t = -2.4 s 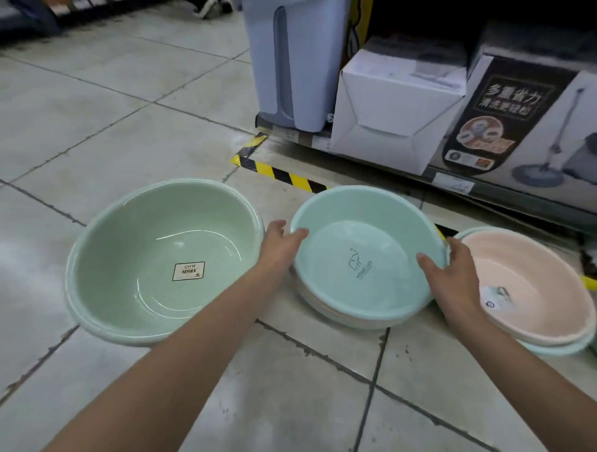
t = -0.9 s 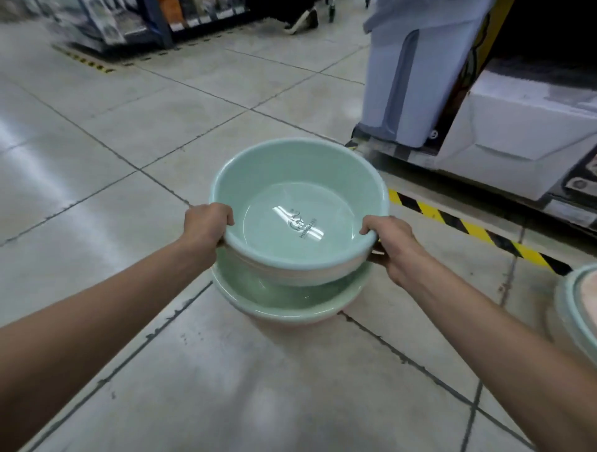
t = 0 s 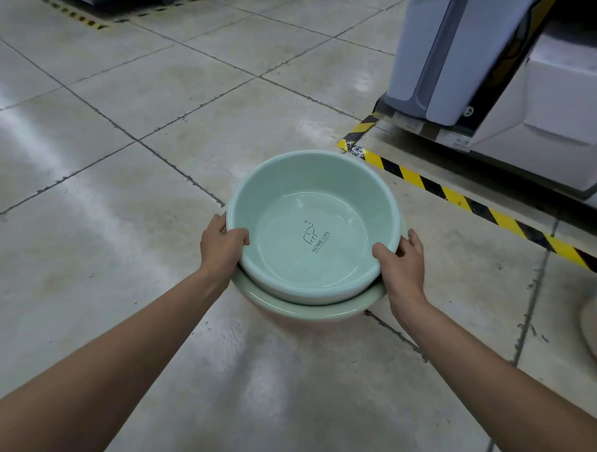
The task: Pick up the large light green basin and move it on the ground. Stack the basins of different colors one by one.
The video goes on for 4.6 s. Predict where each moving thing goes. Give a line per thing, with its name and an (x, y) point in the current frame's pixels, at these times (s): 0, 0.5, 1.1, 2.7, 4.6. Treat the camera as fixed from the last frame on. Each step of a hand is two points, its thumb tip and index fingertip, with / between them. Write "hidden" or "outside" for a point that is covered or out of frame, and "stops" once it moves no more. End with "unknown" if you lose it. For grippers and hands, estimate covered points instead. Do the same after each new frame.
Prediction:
teal basin with elephant print: (313, 226) (302, 243) stops
nested pink and light blue basins: (590, 326) (590, 326) (590, 326) (334, 164) (318, 218)
left hand: (247, 240)/(247, 228) (286, 213)/(283, 178) outside (264, 164)/(258, 166) (255, 211)/(254, 185)
right hand: (376, 248)/(380, 232) (415, 233)/(427, 220) outside (400, 175)/(405, 163) (368, 220)/(396, 212)

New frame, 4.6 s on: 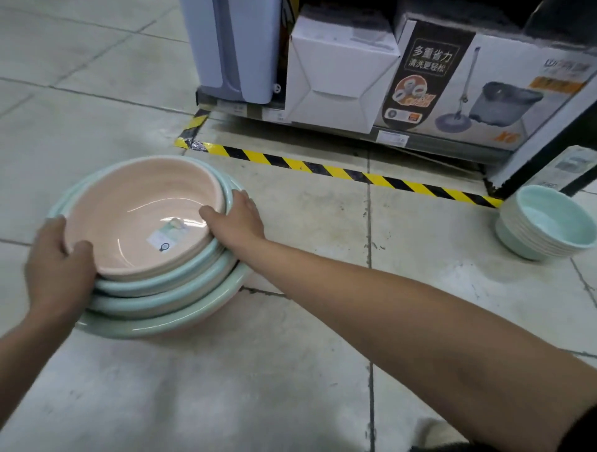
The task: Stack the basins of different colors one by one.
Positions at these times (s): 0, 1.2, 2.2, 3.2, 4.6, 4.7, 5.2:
nested pink and light blue basins: (145, 222) hidden hidden (164, 213) (164, 213) (168, 216) (173, 215)
yellow-green basin with panda sticker: hidden outside outside (487, 244) (354, 258) stops
left hand: (69, 242)/(55, 213) (506, 177)/(507, 175) outside (396, 235)/(400, 220) (38, 214)/(28, 227) (64, 228)/(44, 252) (72, 248)/(62, 245)
right hand: (201, 206)/(232, 191) outside outside (518, 262)/(512, 242) (200, 200)/(221, 178) (206, 205)/(227, 183) (211, 215)/(217, 207)

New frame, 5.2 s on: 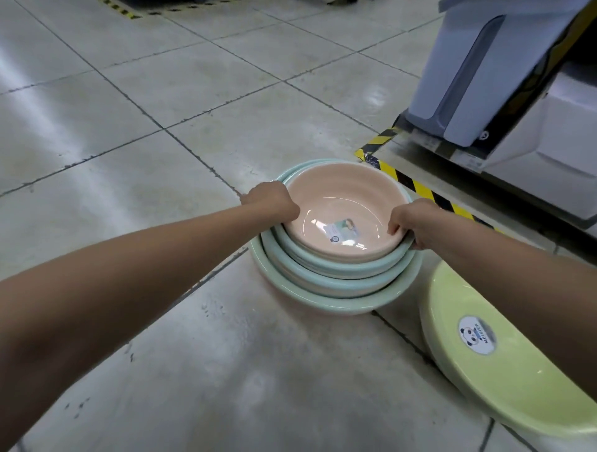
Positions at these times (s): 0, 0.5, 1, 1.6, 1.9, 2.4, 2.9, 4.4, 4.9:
nested pink and light blue basins: (342, 214) (344, 212) (348, 174) (542, 270) (516, 323) (502, 318) (499, 327) (342, 206) (347, 208)
yellow-green basin with panda sticker: (513, 345) (513, 345) (513, 345) (513, 345) (513, 345) (513, 345) (509, 346) (337, 232) (341, 224)
left hand: (285, 211)/(282, 207) (296, 216)/(284, 209) (299, 163)/(298, 160) (498, 247)/(478, 242) (496, 304)/(466, 293) (471, 299)/(450, 271) (479, 307)/(455, 291) (292, 187)/(277, 194) (357, 177)/(334, 158)
right hand: (392, 234)/(397, 228) (399, 227)/(401, 222) (409, 188)/(407, 182) outside outside (594, 354)/outside (591, 363)/outside (406, 200)/(419, 194) (482, 204)/(483, 208)

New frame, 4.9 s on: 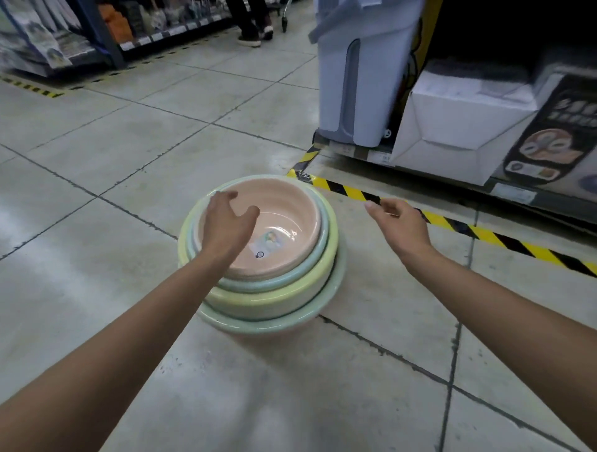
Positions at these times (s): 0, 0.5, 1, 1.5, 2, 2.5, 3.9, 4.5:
nested pink and light blue basins: (258, 231) (258, 231) (258, 231) (258, 231) (258, 231) (258, 231) (258, 231) (266, 242)
yellow-green basin with panda sticker: (258, 252) (258, 252) (258, 252) (258, 252) (258, 252) (258, 252) (258, 252) (268, 259)
stack of small teal basins: outside outside outside outside (543, 220) (306, 165) (262, 216) (268, 216)
left hand: (254, 204)/(234, 191) outside outside outside (515, 225)/(511, 218) (261, 184)/(264, 183) (214, 222)/(212, 211) (182, 231)/(207, 235)
right hand: (367, 200)/(378, 201) outside outside outside outside (342, 186)/(346, 174) (277, 228)/(287, 208) (322, 211)/(310, 221)

